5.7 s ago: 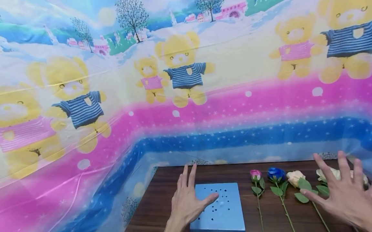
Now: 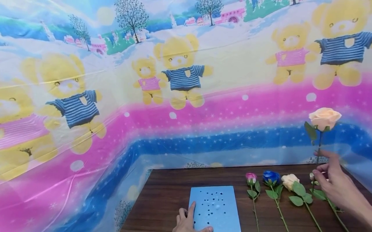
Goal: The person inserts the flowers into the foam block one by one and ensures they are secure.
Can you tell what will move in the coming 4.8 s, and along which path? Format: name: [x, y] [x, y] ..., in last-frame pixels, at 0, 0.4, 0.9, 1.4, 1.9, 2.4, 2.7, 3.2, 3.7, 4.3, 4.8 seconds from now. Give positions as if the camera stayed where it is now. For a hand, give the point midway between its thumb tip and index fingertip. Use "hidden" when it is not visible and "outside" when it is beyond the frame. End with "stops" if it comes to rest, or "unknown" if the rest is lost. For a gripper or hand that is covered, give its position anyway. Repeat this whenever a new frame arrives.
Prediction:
peach rose with thin dark stem: [321, 133] [297, 133] [271, 135] [248, 137] [235, 137] [222, 139] [218, 141] [214, 145] [212, 149] [209, 153] [207, 153]
right hand: [305, 157] [282, 157] [257, 157] [239, 157] [225, 157] [214, 158] [211, 160] [206, 162] [203, 165] [202, 168] [201, 169]

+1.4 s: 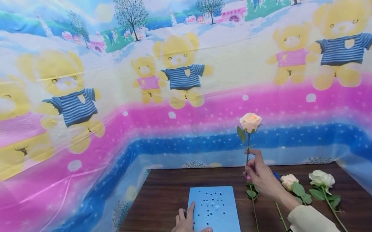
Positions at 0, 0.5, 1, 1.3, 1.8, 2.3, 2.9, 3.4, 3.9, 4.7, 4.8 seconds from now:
peach rose with thin dark stem: [249, 137] [235, 137] [222, 139] [218, 141] [214, 145] [212, 149] [208, 153] [207, 153] [213, 150] stops
right hand: [239, 157] [225, 157] [214, 158] [210, 160] [205, 162] [203, 165] [202, 168] [201, 169] [203, 168] [213, 162] [215, 161]

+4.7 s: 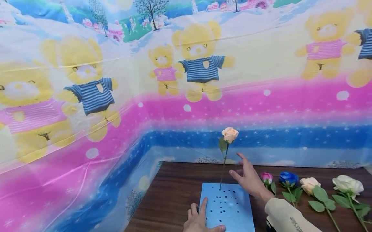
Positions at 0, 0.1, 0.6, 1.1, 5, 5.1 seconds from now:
right hand: [228, 159] [230, 158] [241, 156] [262, 157] unknown

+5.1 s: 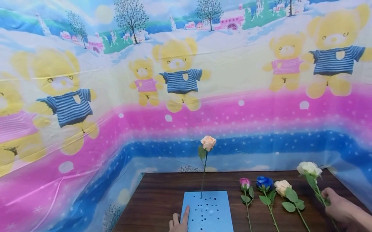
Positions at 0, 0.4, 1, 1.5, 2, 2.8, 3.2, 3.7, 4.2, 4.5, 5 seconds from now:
large white rose: hidden hidden [317, 156] [322, 151] [324, 152] [304, 149] [289, 147] [274, 146] [259, 148] [250, 150] [239, 152]

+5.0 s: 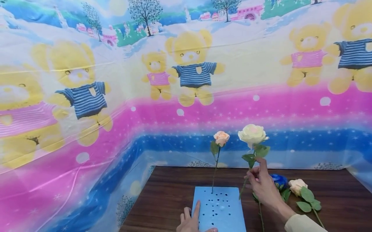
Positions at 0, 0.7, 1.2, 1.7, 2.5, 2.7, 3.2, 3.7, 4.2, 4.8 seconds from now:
large white rose: [254, 150] [236, 151] [225, 152] [222, 155] [221, 155] [219, 155] [217, 157] stops
right hand: [243, 162] [225, 164] [217, 165] [215, 167] [214, 167] [213, 168] [212, 169] [213, 170] [214, 173] [229, 170]

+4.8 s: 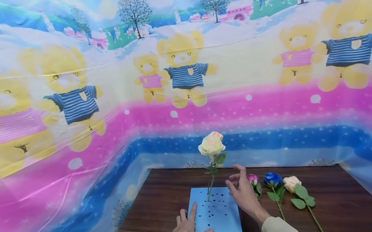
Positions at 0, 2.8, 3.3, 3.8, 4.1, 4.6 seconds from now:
peach rose with leafy green stem: [299, 192] hidden hidden [307, 170] [302, 162] [299, 155]

